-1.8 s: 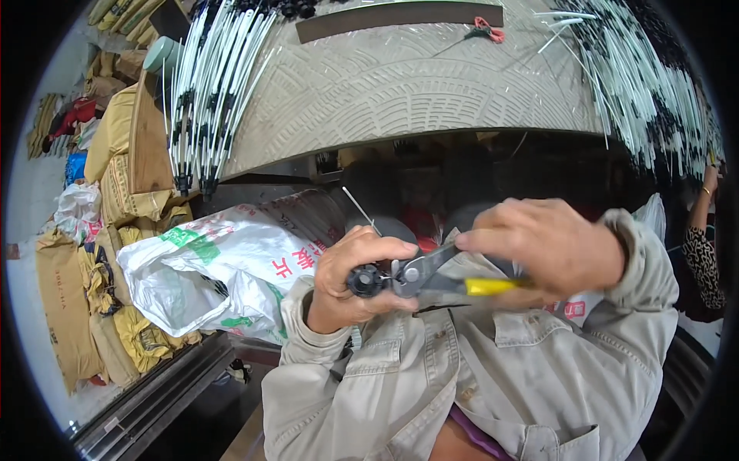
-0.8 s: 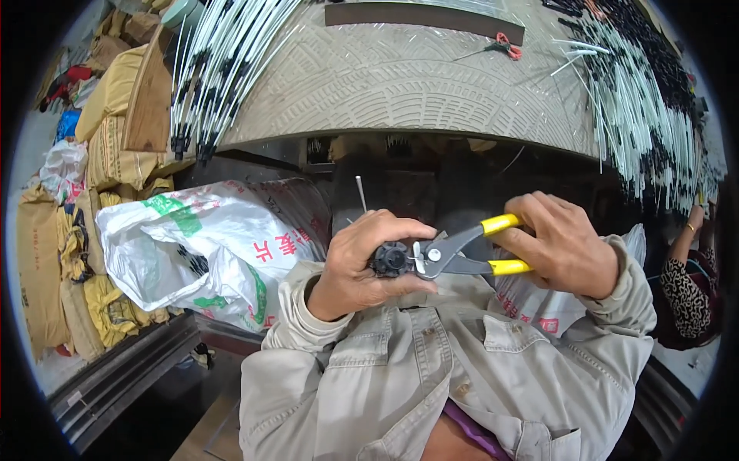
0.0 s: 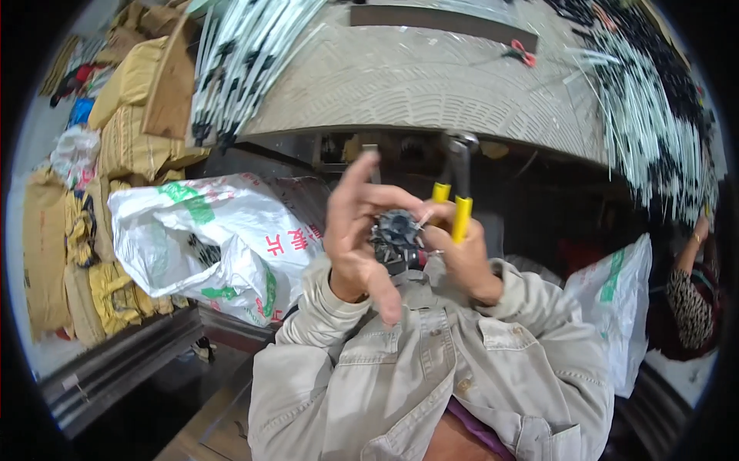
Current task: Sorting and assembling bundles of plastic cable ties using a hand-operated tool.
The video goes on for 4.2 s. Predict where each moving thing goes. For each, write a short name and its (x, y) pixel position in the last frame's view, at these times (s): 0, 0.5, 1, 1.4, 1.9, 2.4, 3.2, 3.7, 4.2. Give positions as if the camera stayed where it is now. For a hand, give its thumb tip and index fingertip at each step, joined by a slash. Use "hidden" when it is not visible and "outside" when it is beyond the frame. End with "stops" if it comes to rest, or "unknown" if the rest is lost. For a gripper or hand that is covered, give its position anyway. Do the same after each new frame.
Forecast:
yellow-handled end-cutting pliers: (456, 187) (427, 224) (452, 220) (446, 250) (433, 265) (444, 273) (463, 275) (459, 230) (438, 226)
bundle of white ribs wired to a black hub: (396, 236) (356, 243) (360, 249) (364, 259) (364, 265) (369, 268) (385, 264) (384, 248) (372, 230)
left hand: (387, 336)/(353, 152) (385, 240)/(369, 212) (399, 248)/(382, 229) (396, 259)/(383, 234) (406, 312)/(400, 248) (406, 312)/(405, 248) (414, 318)/(418, 241) (438, 283)/(414, 219) (425, 256)/(400, 210)
right hand: (425, 235)/(420, 223) (446, 224)/(434, 207) (455, 187)/(441, 182) (510, 259)/(502, 238) (478, 286)/(462, 245) (500, 313)/(477, 244) (520, 277)/(490, 289) (519, 235)/(511, 212) (462, 237)/(471, 221)

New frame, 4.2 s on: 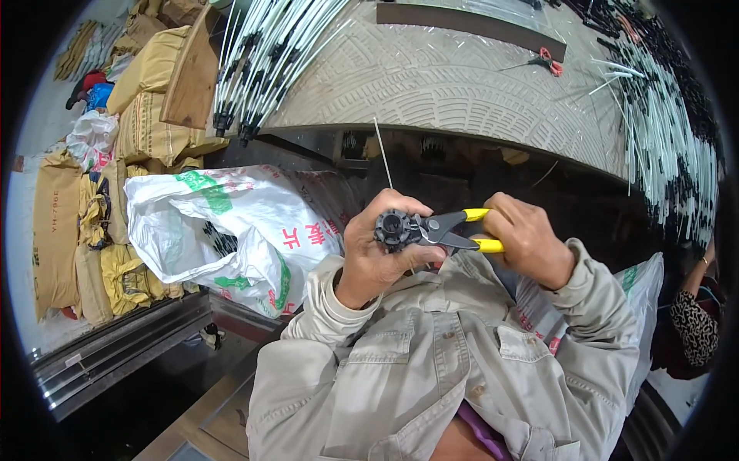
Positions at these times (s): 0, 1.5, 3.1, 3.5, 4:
yellow-handled end-cutting pliers: (458, 230) (472, 226) (528, 88) stops
bundle of white ribs wired to a black hub: (394, 230) (393, 239) (394, 280) (410, 230) (419, 240)
left hand: (445, 260)/(423, 212) (386, 281)/(395, 204) (354, 207)/(376, 217) (393, 230)/(391, 197) (412, 247)/(411, 224)
right hand: (481, 242)/(491, 228) (509, 255)/(508, 228) (413, 289)/(405, 265) (421, 223)/(410, 212) (429, 237)/(433, 228)

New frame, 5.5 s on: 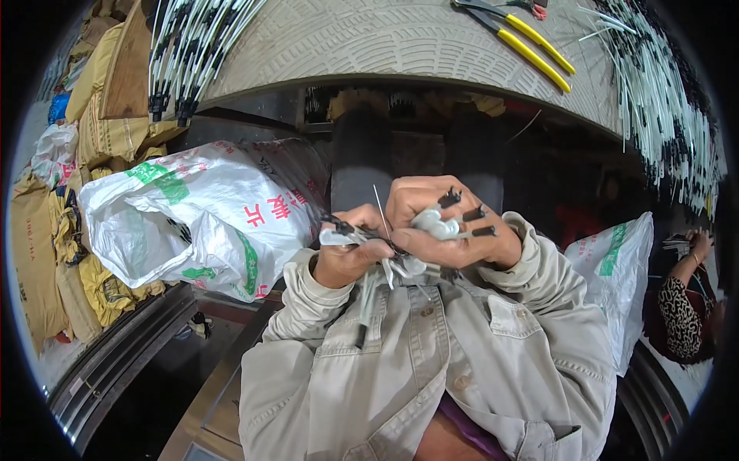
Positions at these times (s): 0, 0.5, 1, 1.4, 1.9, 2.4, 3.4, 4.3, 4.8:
bundle of white ribs wired to a black hub: (395, 244) (397, 237) (380, 201) (388, 231) (368, 219) (377, 215) (403, 264) (400, 262) (386, 273)
black notched plastic hub: hidden hidden hidden hidden outside outside (406, 256) (407, 250) (390, 252)
left hand: (391, 251)/(382, 236) (346, 235)/(383, 226) (384, 217)/(369, 176) (384, 253)/(388, 223) (359, 242)/(372, 213) (363, 237)/(379, 214) (407, 272)/(407, 243) (365, 264)/(384, 250) (369, 285)/(369, 268)
right hand: (399, 238)/(412, 229) (416, 220)/(420, 214) (383, 209)/(399, 178) (479, 203)/(392, 113) outside unknown

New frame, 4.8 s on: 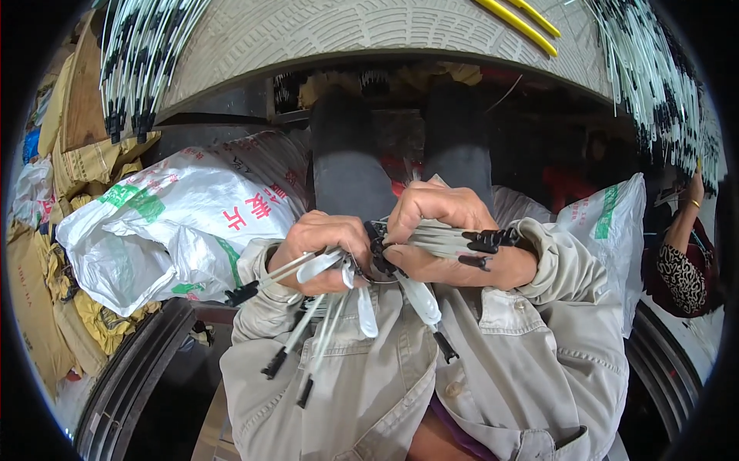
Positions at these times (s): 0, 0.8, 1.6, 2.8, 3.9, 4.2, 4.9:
bundle of white ribs wired to a black hub: (375, 267) (376, 272) (374, 270) (376, 293) (374, 160) (371, 190) (360, 220)
black notched plastic hub: (376, 244) (377, 253) (377, 248) (382, 280) (385, 150) (371, 190) (369, 229)
left hand: (360, 282)/(356, 263) (385, 270)/(372, 234) (375, 271)/(362, 231) (349, 300)/(359, 280) (278, 204)/(270, 172) (371, 219)/(350, 167) (390, 249)/(374, 204)
right hand: (394, 258)/(406, 247) (392, 252)/(402, 238) (393, 268)/(387, 228) (398, 299)/(390, 261) (383, 177)/(393, 142) (368, 218)/(379, 179) (477, 213)/(423, 206)

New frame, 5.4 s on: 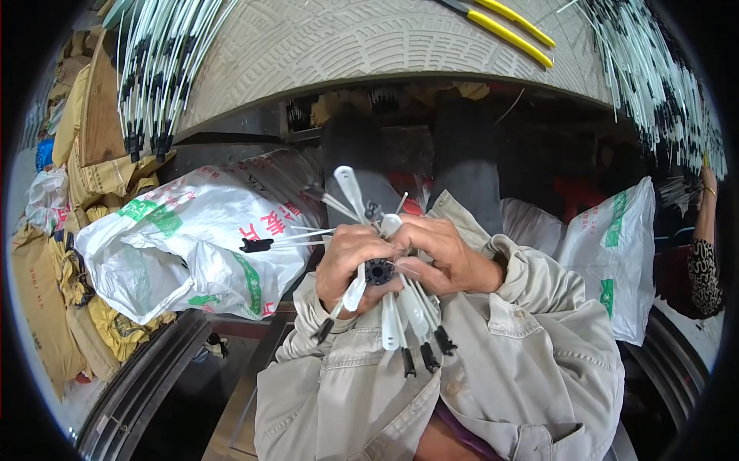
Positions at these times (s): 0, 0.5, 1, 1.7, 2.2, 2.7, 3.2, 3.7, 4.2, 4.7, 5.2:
yellow-handled end-cutting pliers: (483, 12) (483, 12) (495, 4) (442, 208) (435, 223) (444, 237) (463, 259) (441, 223) (446, 215) (456, 210) (521, 51)
bundle of white ribs wired to a black hub: (376, 267) (377, 239) (356, 199) (366, 241) (362, 242) (374, 242) (382, 251) (375, 241) (377, 232) (382, 226) (146, 170)
black notched plastic hub: (378, 271) (376, 247) (354, 210) (364, 242) (366, 244) (371, 244) (382, 251) (374, 242) (371, 230) (377, 228) hidden
left hand: (408, 286)/(388, 250) (403, 242)/(385, 223) (385, 205)/(379, 188) (409, 255)/(388, 218) (413, 269)/(390, 215) (412, 277)/(406, 218) (412, 294)/(418, 226) (420, 267)/(397, 214) (419, 257)/(399, 214) (420, 256)/(403, 212) (153, 176)/(94, 154)
right hand: (393, 271)/(401, 257) (407, 228)/(418, 220) (494, 33)/(514, 28) (448, 181)/(435, 168) (472, 218)/(457, 201) (481, 253)/(471, 214) (504, 270)/(475, 251) (481, 232)/(464, 206) (479, 239)/(481, 215) (488, 237)/(495, 204) (532, 84)/(549, 62)

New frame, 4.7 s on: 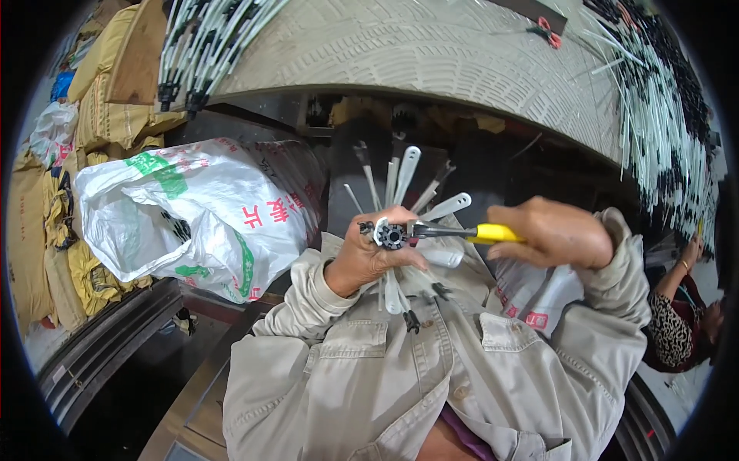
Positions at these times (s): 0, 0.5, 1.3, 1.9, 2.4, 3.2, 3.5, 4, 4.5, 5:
yellow-handled end-cutting pliers: (471, 233) (557, 104) (570, 91) stops
bundle of white ribs wired to a black hub: (398, 234) (194, 125) outside outside stops
white folding rib with black joints: hidden hidden hidden hidden (653, 94) hidden hidden (579, 102) (497, 78) (505, 65)
left hand: (426, 269)/(418, 225) (198, 127)/(143, 83) outside (427, 88)/(444, 67) (491, 172)/(503, 158) (551, 185)/(556, 175) (482, 14)/(471, 12) (577, 44)/(573, 35) (453, 15)/(481, 7) (456, 16)/(486, 14)
right hand: (493, 262)/(503, 235) (557, 135)/(577, 119) (697, 149)/(694, 140) (674, 98)/(674, 99) (659, 104)/(659, 104) unknown

